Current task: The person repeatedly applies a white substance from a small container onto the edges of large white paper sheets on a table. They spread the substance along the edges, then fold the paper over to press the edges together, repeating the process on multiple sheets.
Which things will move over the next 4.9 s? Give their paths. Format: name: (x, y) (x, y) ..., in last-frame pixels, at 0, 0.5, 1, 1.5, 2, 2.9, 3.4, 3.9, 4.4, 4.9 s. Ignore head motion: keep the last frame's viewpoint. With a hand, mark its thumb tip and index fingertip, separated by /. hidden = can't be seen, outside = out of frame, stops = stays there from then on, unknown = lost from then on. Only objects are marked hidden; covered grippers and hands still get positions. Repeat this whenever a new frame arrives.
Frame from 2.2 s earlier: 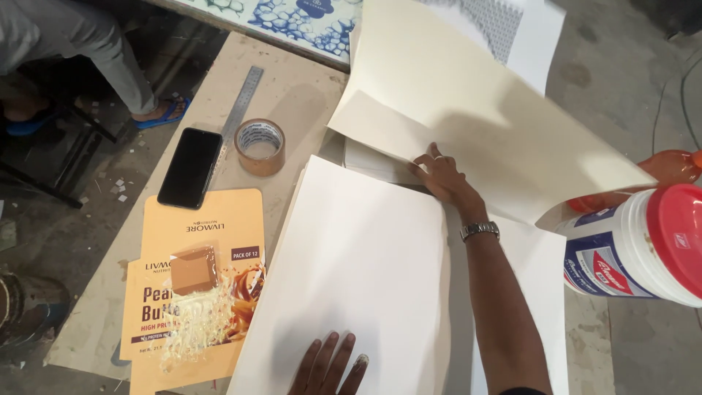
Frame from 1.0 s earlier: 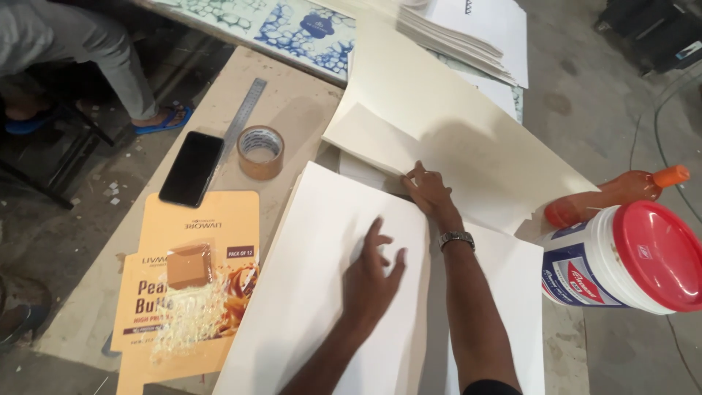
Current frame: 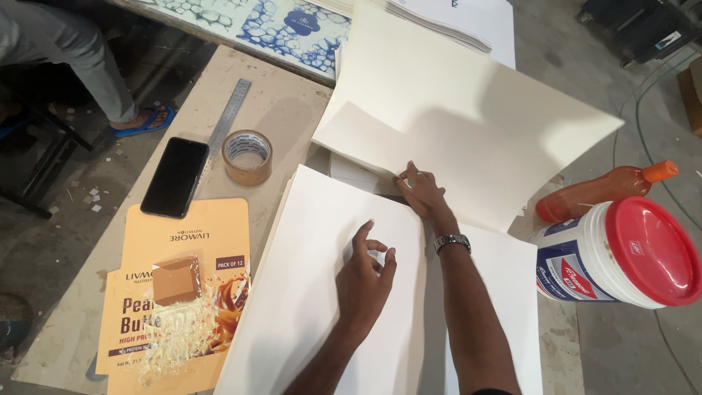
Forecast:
large white paper sheet: (452, 118) (454, 112) (459, 114) (437, 127) (433, 142) (456, 119) (449, 15) (449, 15) hidden hidden
left hand: (392, 255)/(370, 224) (394, 253)/(371, 222) (393, 253)/(371, 222) (393, 253)/(371, 223) (394, 254)/(372, 222) (394, 253)/(372, 223) (394, 253)/(372, 222) (383, 245)/(358, 218) (288, 364)/(267, 325) (280, 354)/(247, 309)
right hand: (393, 181)/(402, 176) (393, 177)/(402, 173) (394, 178)/(401, 176) (394, 178)/(403, 175) (394, 178)/(400, 179) (393, 178)/(402, 177) (408, 170)/(412, 170) (391, 275)/(392, 262) (386, 281)/(385, 266) (325, 324)/(326, 295)

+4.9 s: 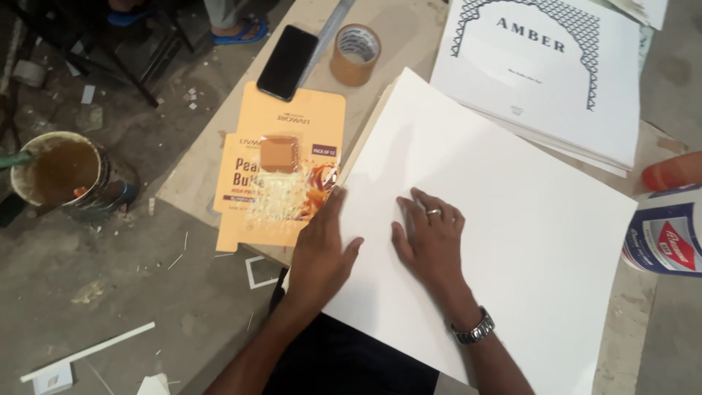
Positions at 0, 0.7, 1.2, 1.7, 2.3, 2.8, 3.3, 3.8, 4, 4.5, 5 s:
left hand: (356, 238)/(336, 191) (281, 207)/(272, 178) (280, 219)/(273, 201) (273, 197)/(294, 181) (395, 91)/(403, 78) (389, 82)/(392, 53) (393, 82)/(395, 47) (395, 90)/(401, 65) (397, 92)/(404, 74) (395, 91)/(401, 80) (390, 83)/(402, 75)
right hand: (397, 225)/(403, 199) (400, 222)/(405, 196) (400, 226)/(406, 198) (396, 226)/(414, 191) stops

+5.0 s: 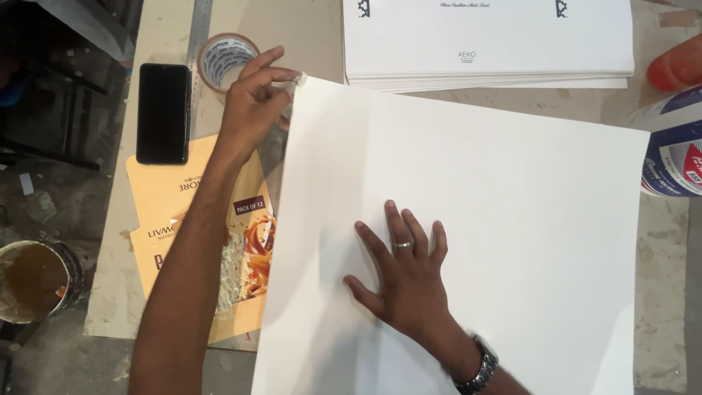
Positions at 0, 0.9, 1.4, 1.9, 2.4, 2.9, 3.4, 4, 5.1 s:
left hand: (286, 94)/(296, 76) (283, 111)/(296, 95) (274, 199)/(291, 186) (268, 344)/(275, 336) outside outside outside (260, 227)/(272, 190) (273, 200)/(294, 207)
right hand: (348, 281)/(361, 226) (348, 280)/(361, 226) (353, 277)/(366, 225) (364, 271)/(373, 225) (364, 272)/(373, 226) (364, 272)/(373, 227) (364, 274)/(373, 229) stops

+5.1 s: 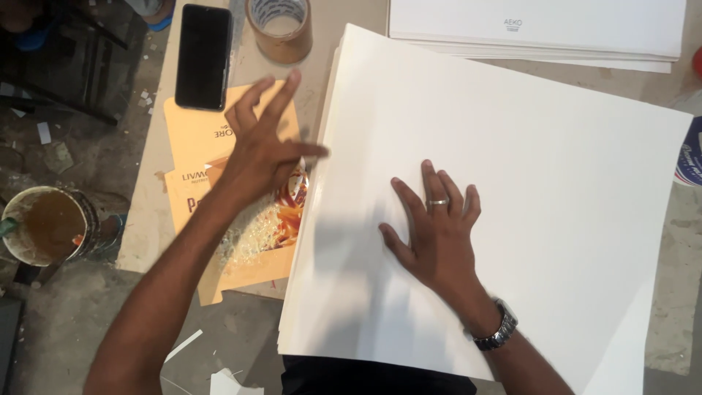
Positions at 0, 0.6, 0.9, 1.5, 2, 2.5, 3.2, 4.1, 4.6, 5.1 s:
large white paper sheet: (483, 217) (483, 217) (483, 217) (483, 217) (477, 241) (563, 145) outside outside outside outside
left hand: (303, 146)/(322, 153) (273, 318)/(292, 324) (278, 363)/(288, 371) (319, 372)/(310, 341) (349, 371)/(364, 306) (406, 365)/(413, 347) (386, 294)/(380, 266) (378, 266)/(377, 226) (384, 271)/(387, 224) (391, 266)/(382, 215)
right hand: (384, 228)/(398, 182) (387, 228)/(401, 183) (390, 226)/(402, 201) (381, 284)/(386, 235) (383, 379)/(381, 304) (469, 209)/(456, 171) (436, 25)/(445, 7) (426, 40)/(443, 8) (427, 28)/outside (383, 170)/(382, 154)

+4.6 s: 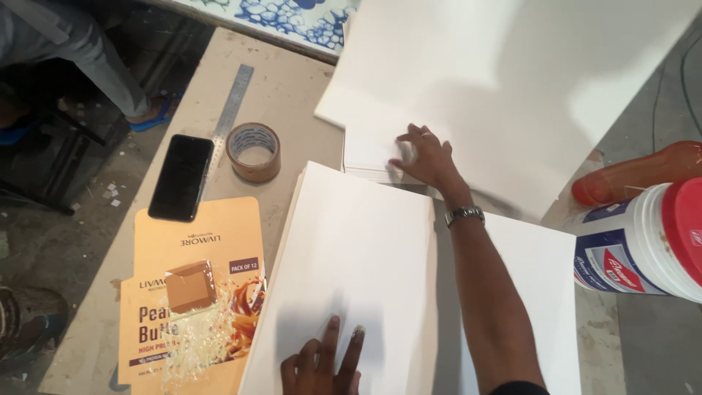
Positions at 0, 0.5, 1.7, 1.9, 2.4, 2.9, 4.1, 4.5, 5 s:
left hand: (353, 375)/(359, 326) (362, 370)/(357, 319) (220, 347)/(213, 325) (213, 357)/(203, 337) (222, 390)/(211, 371) (204, 352)/(228, 316) (327, 171)/(330, 158) (319, 170)/(329, 155) (313, 178)/(323, 172)
right hand: (392, 161)/(401, 136) (358, 276)/(357, 262) (364, 274)/(370, 252) (365, 275)/(371, 253) (366, 275)/(372, 253) (368, 274)/(375, 252) (357, 284)/(374, 241) stops

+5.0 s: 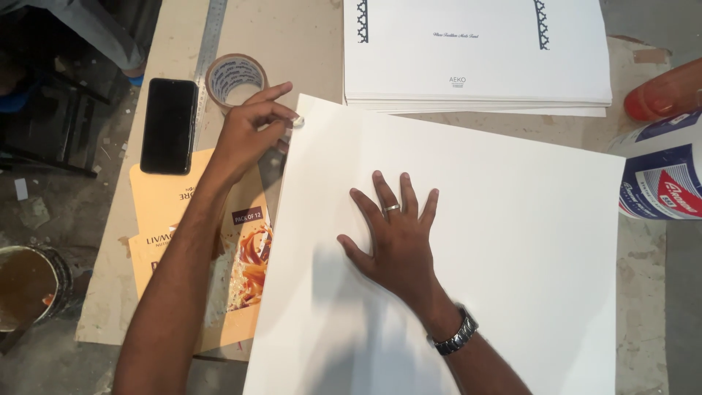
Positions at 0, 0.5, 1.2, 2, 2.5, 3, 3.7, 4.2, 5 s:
left hand: (282, 126)/(294, 117) (289, 112)/(300, 105) (263, 235)/(280, 225) outside outside outside (285, 129)/(300, 102) (276, 125)/(296, 113) (267, 228)/(278, 225)

